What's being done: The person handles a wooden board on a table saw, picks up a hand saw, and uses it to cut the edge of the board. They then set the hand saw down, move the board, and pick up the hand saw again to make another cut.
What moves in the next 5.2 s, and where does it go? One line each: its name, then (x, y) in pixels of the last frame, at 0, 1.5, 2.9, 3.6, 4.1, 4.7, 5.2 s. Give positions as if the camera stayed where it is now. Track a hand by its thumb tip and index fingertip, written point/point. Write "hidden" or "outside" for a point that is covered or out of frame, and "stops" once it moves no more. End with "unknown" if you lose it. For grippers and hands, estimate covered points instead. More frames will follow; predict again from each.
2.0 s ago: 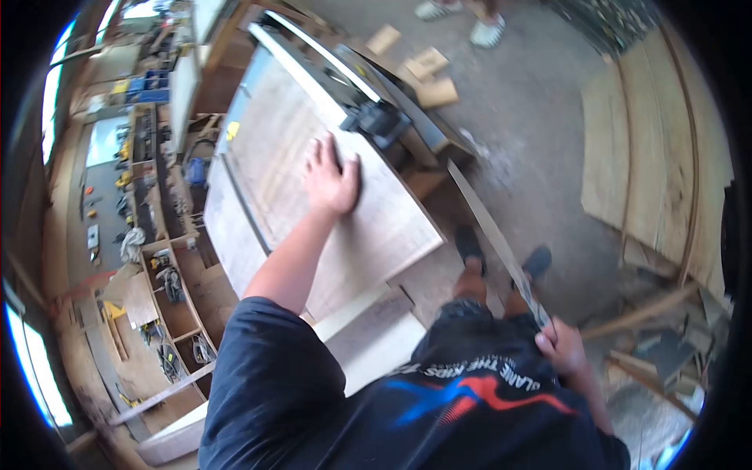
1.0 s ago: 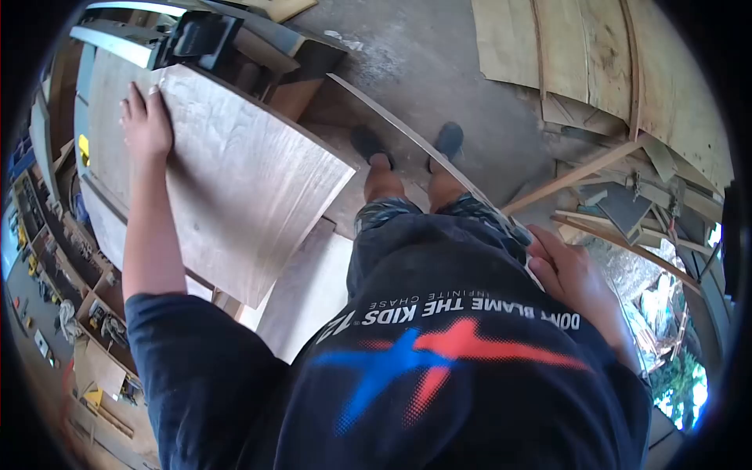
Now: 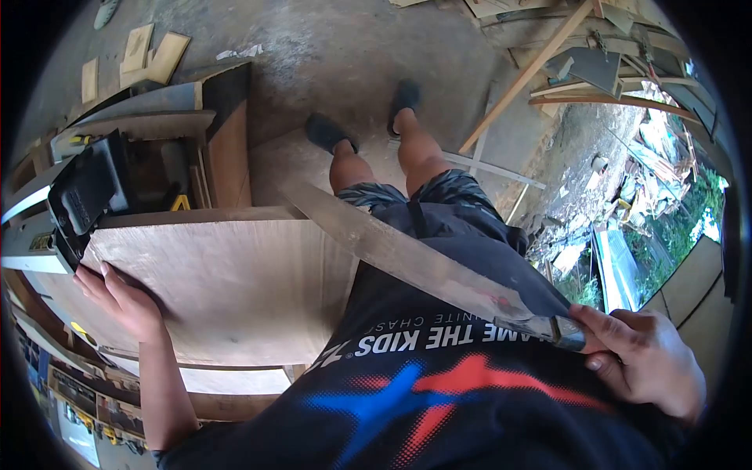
hand saw with red handle: (458, 282) (435, 266) (441, 171) (464, 135) (312, 243) (308, 285) (305, 275)
right hand: (584, 367)/(581, 305) (569, 348)/(557, 299) (545, 255)/(535, 215) (553, 202)/(539, 171) (436, 214)/(422, 188) (430, 225)/(411, 198) (427, 218)/(405, 192)

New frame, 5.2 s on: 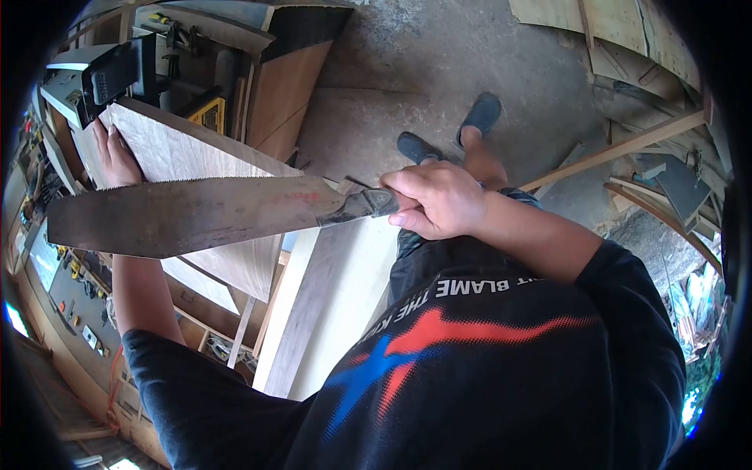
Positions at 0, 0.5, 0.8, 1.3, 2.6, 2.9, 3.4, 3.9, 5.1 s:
hand saw with red handle: (241, 211) (378, 151) (354, 182) (377, 199) (271, 173) (239, 201) (255, 190) (303, 211) (295, 220)
left hand: (114, 131)/(110, 118) (111, 130)/(97, 119) (114, 130)/(102, 115) (115, 125)/(96, 119) (148, 137)/(116, 117) stops
right hand: (391, 222)/(383, 185) (469, 195)/(465, 173) (463, 243)/(462, 220) (489, 313)/(480, 256) (264, 303)/(309, 294) (220, 365)/(268, 320) (253, 339)/(298, 286) (294, 351)/(340, 364) (295, 375)/(340, 379)

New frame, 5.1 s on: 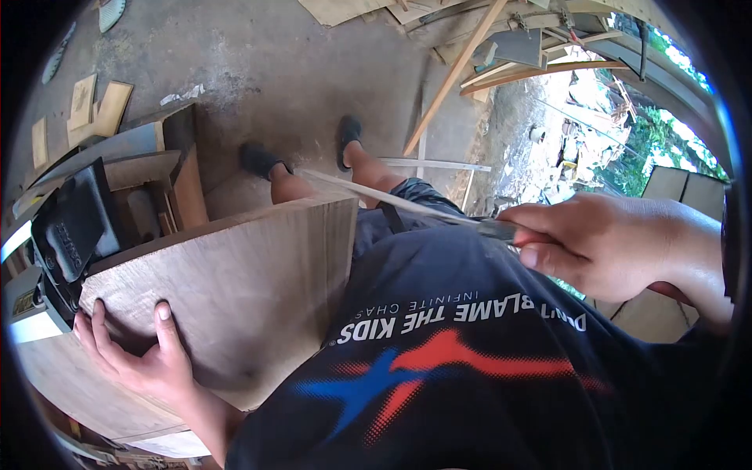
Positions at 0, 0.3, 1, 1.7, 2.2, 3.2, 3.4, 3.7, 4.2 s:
hand saw with red handle: (423, 211) (421, 154) (438, 163) (435, 155) (436, 153) (507, 91) (461, 53) (465, 32) outside
left hand: (150, 298)/(94, 300) (150, 306)/(115, 301) (354, 206)/(343, 191) (347, 181)/(333, 195) (349, 187)/(331, 192) (387, 192)/(375, 169) (440, 224)/(434, 207) (352, 184)/(324, 171) (341, 200)/(307, 190)
right hand: (531, 250)/(530, 247) (515, 211)/(501, 183) (474, 200)/(470, 187) (465, 192)/(460, 178) (463, 188)/(460, 173) (525, 129)/(517, 109) (496, 103)/(483, 85) (532, 64)/(509, 45) (535, 10)/outside

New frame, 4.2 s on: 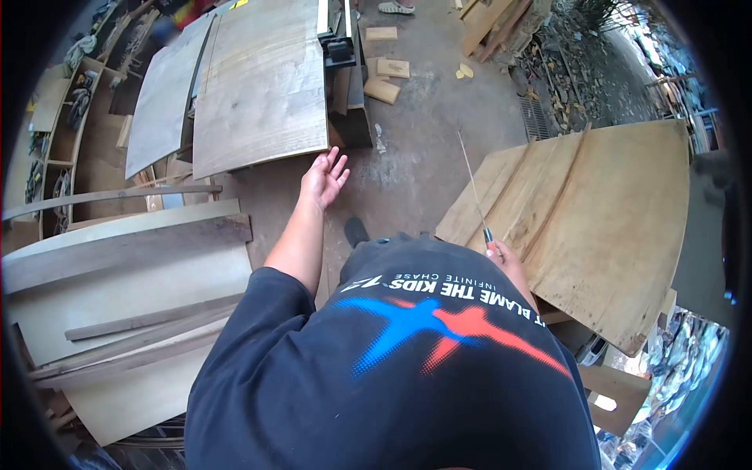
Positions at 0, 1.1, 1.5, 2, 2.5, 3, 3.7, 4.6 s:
hand saw with red handle: (478, 202) (460, 216) (456, 223) (432, 221) (371, 237) (365, 229) (432, 262) (449, 263)
wooden board: (261, 80) (261, 80) (261, 80) (261, 80) (265, 70) (279, 9) outside outside
left hand: (324, 157)/(329, 147) (324, 154)/(331, 153) (309, 199)/(316, 207) (279, 191)/(257, 168) (226, 161)/(228, 134) (221, 79)/(222, 56) (311, 241)/(310, 216) (321, 261)/(317, 237)
right hand: (487, 252)/(487, 244) (475, 264)/(469, 266) (467, 267)/(466, 268) (443, 268)/(442, 267) (374, 269)/(380, 266) (372, 282)/(380, 276) (436, 301)/(432, 298) (453, 291)/(450, 289)

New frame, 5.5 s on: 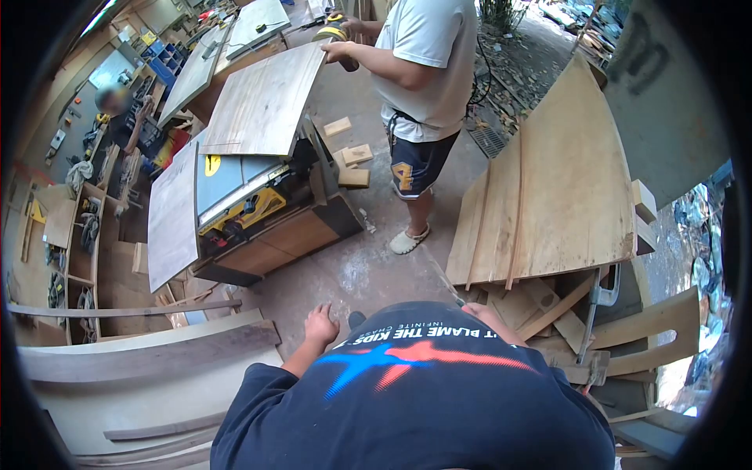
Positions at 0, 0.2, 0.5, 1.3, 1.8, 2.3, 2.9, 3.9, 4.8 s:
hand saw with red handle: (450, 290) (448, 289) (446, 286) (446, 283) (447, 285) (475, 258) (476, 223) (194, 316) (123, 297)
right hand: (464, 315)/(463, 310) (462, 314)/(461, 309) (462, 314)/(461, 310) (462, 314)/(462, 310) (464, 314)/(463, 316) (474, 315)/(482, 317) (484, 296)/(491, 304) (262, 330)/(269, 319) (161, 293)/(160, 281)

